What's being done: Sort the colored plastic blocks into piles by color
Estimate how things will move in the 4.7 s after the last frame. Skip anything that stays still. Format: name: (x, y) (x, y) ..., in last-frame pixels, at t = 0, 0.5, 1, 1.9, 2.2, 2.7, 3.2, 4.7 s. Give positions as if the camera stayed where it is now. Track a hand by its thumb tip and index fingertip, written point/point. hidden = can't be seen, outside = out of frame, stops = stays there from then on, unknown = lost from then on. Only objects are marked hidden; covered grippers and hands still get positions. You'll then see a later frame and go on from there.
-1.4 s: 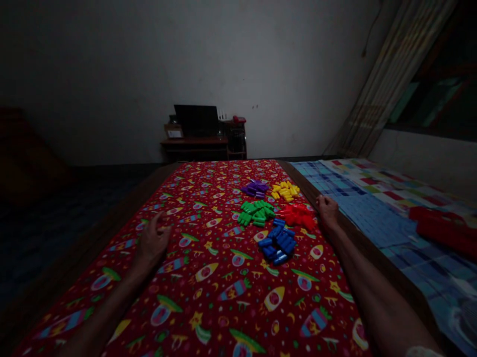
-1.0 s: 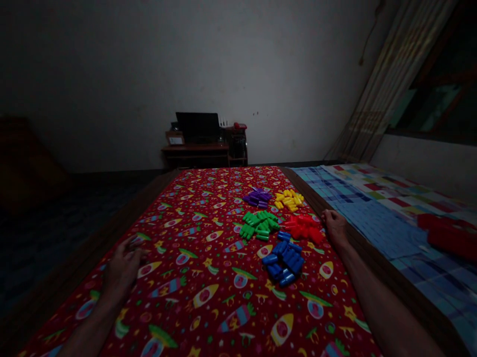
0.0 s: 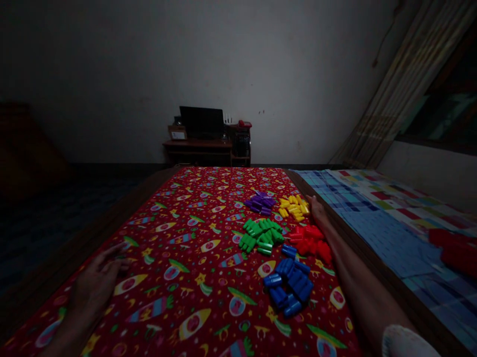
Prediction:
bunch of blue blocks: (289, 285) (289, 284) (281, 302) (265, 270) (248, 243) (224, 263) (188, 268) (194, 262)
bunch of green blocks: (262, 236) (259, 237) (238, 257) (230, 263) (219, 234) (227, 238) (177, 242) (174, 251)
bunch of red blocks: (311, 243) (288, 235) (259, 255) (248, 251) (255, 231) (249, 227) (218, 219) (217, 227)
bunch of purple blocks: (261, 203) (249, 201) (192, 211) (195, 215) (195, 215) (195, 215) (189, 213) (165, 227)
bunch of yellow blocks: (294, 207) (266, 204) (215, 223) (210, 228) (201, 228) (204, 228) (180, 225) (157, 233)
left hand: (126, 257)/(128, 249) (126, 257)/(129, 254) (129, 260)/(135, 253) (288, 297)/(291, 292) (240, 254)/(244, 246) (290, 253)/(289, 243) (227, 235)/(228, 231) (244, 286)/(254, 272)
right hand: (313, 193)/(303, 198) (260, 181)/(254, 186) (212, 193)/(205, 202) (248, 204)/(229, 213) (287, 219)/(285, 215) (302, 224)/(297, 218) (300, 222)/(298, 214) (302, 223)/(298, 214)

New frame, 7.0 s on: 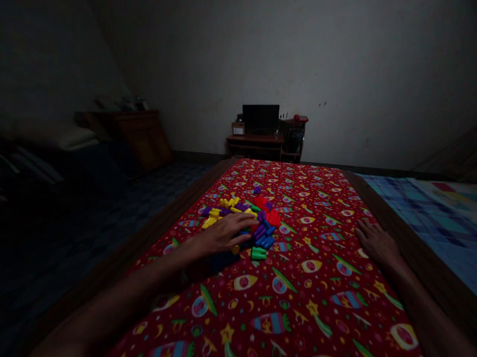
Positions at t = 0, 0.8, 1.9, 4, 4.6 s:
bunch of blue blocks: (253, 236) (242, 233) (240, 240) (244, 249) (246, 254)
bunch of green blocks: hidden (235, 214) (245, 217) (255, 226) (261, 236)
bunch of red blocks: (268, 211) (268, 211) (267, 214) (278, 224) (286, 230)
bunch of yellow blocks: (224, 210) (228, 204) (243, 209) (250, 219) (255, 228)
left hand: (249, 239)/(260, 227) (209, 207)/(212, 199) (247, 191)/(251, 190) (237, 201)/(243, 196) (281, 190)/(280, 192)
right hand: (359, 234)/(354, 224) (299, 244)/(298, 217) (319, 221)/(313, 221) (361, 228)/(363, 222) (362, 228)/(361, 223)

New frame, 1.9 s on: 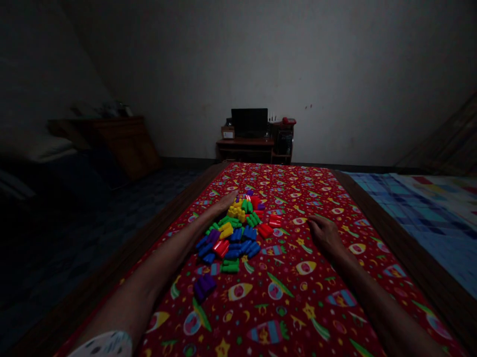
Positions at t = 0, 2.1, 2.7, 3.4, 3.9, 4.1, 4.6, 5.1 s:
bunch of blue blocks: (235, 246) (238, 255) (241, 260) (245, 258) (258, 239) (259, 239) (265, 238) (263, 240)
bunch of green blocks: (238, 222) (248, 230) (256, 240) (263, 245) (284, 241) (289, 246) stops
bunch of red blocks: (260, 217) (272, 227) (279, 232) (288, 244) (303, 242) (309, 242) stops
bunch of yellow blocks: (236, 214) (244, 223) (249, 232) (255, 230) (269, 222) (271, 221) (283, 218) (287, 221)
left hand: (239, 195)/(243, 194) (229, 207)/(235, 200) (272, 192)/(272, 194) (219, 261)/(217, 231) (281, 279)/(279, 230) (251, 223)/(247, 202) (268, 205)/(272, 200) (290, 194)/(292, 197)
right hand: (311, 221)/(305, 221) (352, 225)/(353, 219) stops

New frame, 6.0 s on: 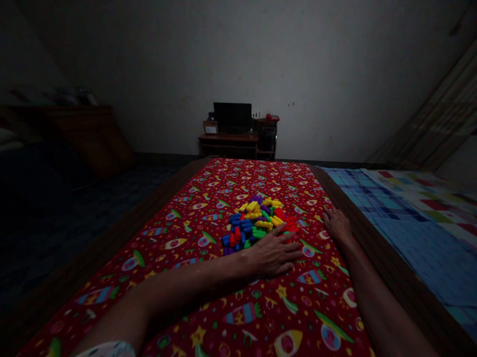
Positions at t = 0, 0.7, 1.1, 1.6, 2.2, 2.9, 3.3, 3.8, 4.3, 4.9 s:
bunch of blue blocks: (238, 230) (237, 219) (235, 225) stops
bunch of green blocks: (259, 232) (265, 222) (259, 229) stops
yellow plastic block: (277, 203) (277, 203) (277, 203) (283, 198) (296, 193) (311, 192) stops
yellow plastic block: hidden (268, 200) (268, 200) (268, 200) (268, 200) (267, 199) (305, 190) (301, 187) stops
yellow plastic block: hidden hidden (273, 216) (273, 216) (273, 216) (273, 216) (273, 216) (270, 218) (286, 200) hidden
left hand: (296, 269)/(305, 260) (260, 257)/(275, 251) (215, 206)/(222, 198) (217, 206)/(224, 208) stops
right hand: (324, 214)/(325, 208) (324, 214)/(324, 209) (310, 206)/(306, 200) (290, 201)/(288, 205) (301, 195)/(300, 190) (275, 203)/(269, 201) (308, 194)/(309, 193) (274, 216)/(274, 217) (287, 197)/(289, 200) (293, 195)/(295, 190)

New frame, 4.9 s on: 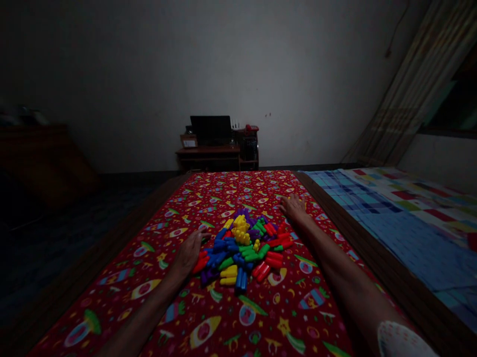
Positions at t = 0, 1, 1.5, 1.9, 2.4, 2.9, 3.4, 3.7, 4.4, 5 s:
yellow plastic block: (240, 221) (241, 224) (297, 201) (302, 205) (302, 205) (302, 205) (302, 205) (302, 205) (302, 205) hidden
yellow plastic block: hidden hidden (247, 225) (246, 225) (295, 198) (298, 199) (302, 200) (302, 200) (302, 200) hidden
yellow plastic block: hidden hidden hidden hidden (238, 228) (238, 228) (255, 217) (299, 203) (305, 212) hidden
yellow plastic block: hidden hidden hidden hidden hidden hidden (236, 229) (236, 229) (236, 228) (307, 209)
right hand: (281, 205)/(283, 199) (245, 227)/(233, 225) (296, 200)/(293, 193) (249, 229)/(241, 229) (293, 197)/(290, 194) (274, 198)/(268, 195) (253, 211)/(249, 210) (303, 206)/(298, 205) (231, 231)/(234, 225) (311, 207)/(308, 199)

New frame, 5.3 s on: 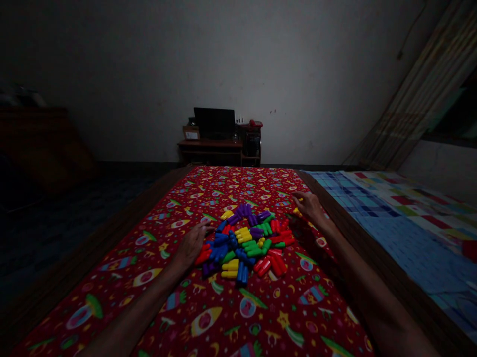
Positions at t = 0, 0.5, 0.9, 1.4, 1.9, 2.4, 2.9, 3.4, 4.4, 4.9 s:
yellow plastic block: (227, 214) (225, 212) (306, 190) (318, 203) (329, 207) (329, 204) (329, 201) (329, 199) (313, 203) (313, 206)
yellow plastic block: (244, 235) (244, 235) (244, 235) (244, 235) (242, 234) (310, 194) (308, 203) stops
right hand: (292, 199)/(287, 197) (226, 217)/(221, 212) (303, 189)/(304, 186) (322, 197)/(318, 198) (243, 242)/(233, 234) (307, 193)/(309, 188) (326, 198)/(321, 201) (326, 202)/(325, 200) (318, 194)/(314, 193) (260, 245)/(258, 247)

